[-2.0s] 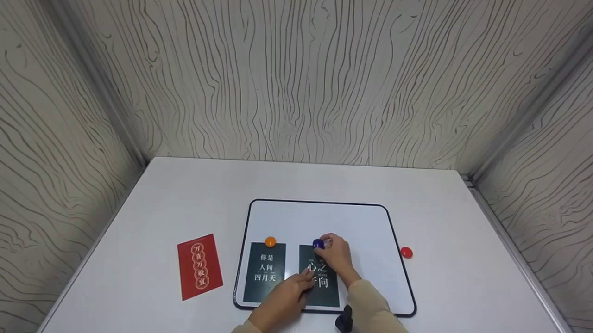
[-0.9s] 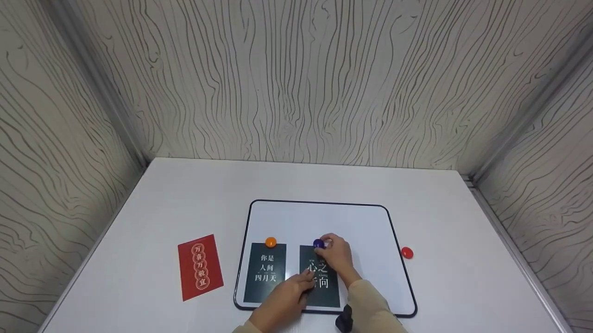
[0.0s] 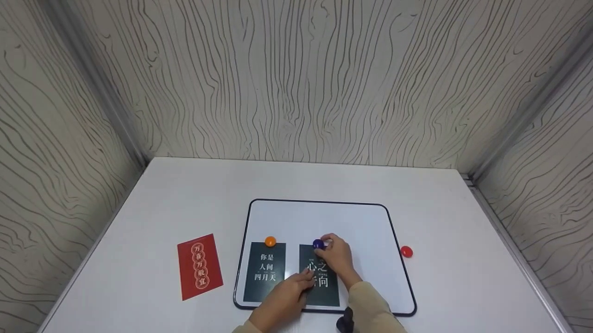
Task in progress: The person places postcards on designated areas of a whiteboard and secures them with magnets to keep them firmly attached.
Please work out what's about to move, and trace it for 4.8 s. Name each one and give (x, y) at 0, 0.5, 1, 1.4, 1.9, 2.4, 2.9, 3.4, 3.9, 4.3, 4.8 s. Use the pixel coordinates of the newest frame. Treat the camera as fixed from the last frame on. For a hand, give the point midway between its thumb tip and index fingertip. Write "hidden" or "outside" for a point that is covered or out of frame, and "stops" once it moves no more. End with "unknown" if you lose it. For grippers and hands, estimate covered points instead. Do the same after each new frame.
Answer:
left hand: (319, 296) (321, 294) (322, 292) (317, 291) (307, 286) (298, 282) (290, 278) (282, 273) (269, 266) (260, 265) (244, 262)
right hand: (325, 253) (328, 253) (332, 259) (339, 263) (351, 265) (371, 267) (398, 273) (411, 276) (415, 280) stops

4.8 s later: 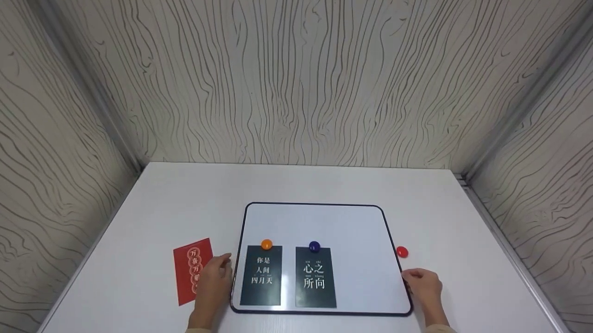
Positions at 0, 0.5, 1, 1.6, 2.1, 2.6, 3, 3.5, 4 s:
left hand: (240, 266) (229, 267) (216, 270) (203, 272) (199, 274) (194, 279) stops

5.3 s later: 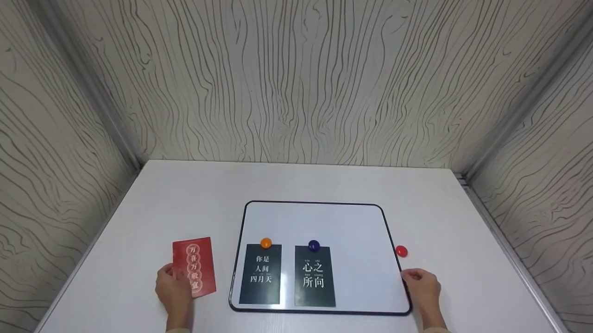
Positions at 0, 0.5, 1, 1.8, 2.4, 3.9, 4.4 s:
red postcard: (195, 268) (195, 266) (202, 261) (218, 258) (230, 257) (252, 262) (264, 265)
left hand: (183, 276) (181, 275) (190, 268) (205, 263) (218, 261) (242, 264) (254, 266)

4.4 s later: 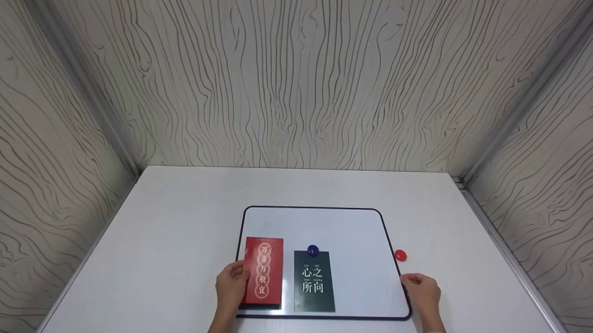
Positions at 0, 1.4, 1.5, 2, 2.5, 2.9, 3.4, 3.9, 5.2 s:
red postcard: (263, 270) (292, 277) (293, 278) (297, 278) (308, 279) (315, 283) (325, 284) (329, 279) (348, 278)
left hand: (253, 272) (283, 279) (284, 279) (289, 280) (298, 281) (306, 286) (317, 289) (322, 284) (339, 284)

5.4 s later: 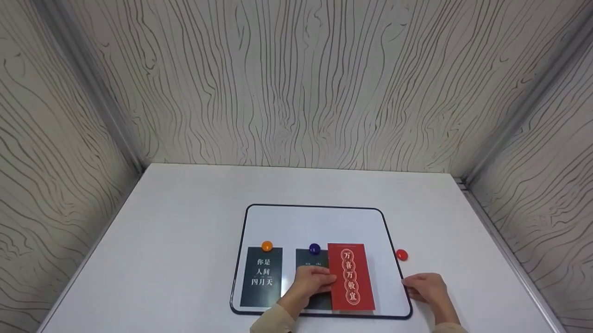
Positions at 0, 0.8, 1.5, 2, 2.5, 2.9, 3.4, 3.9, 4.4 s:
red postcard: (350, 277) (356, 277) (362, 278) stops
left hand: (342, 283) (349, 283) (355, 284) (356, 285) (355, 286) (354, 285) (357, 282) (359, 284) (361, 290)

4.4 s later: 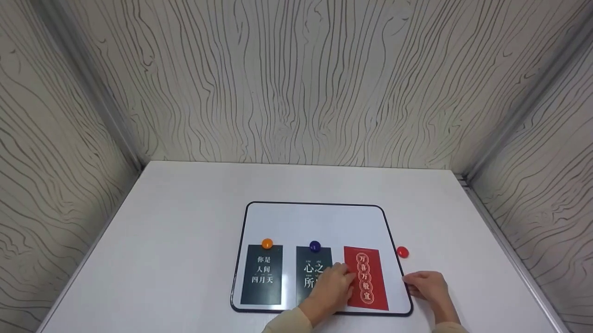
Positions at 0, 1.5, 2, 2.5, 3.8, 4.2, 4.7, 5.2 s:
left hand: (362, 288) (365, 303) stops
right hand: (412, 286) (416, 275) (417, 267) (416, 263) (410, 261) stops

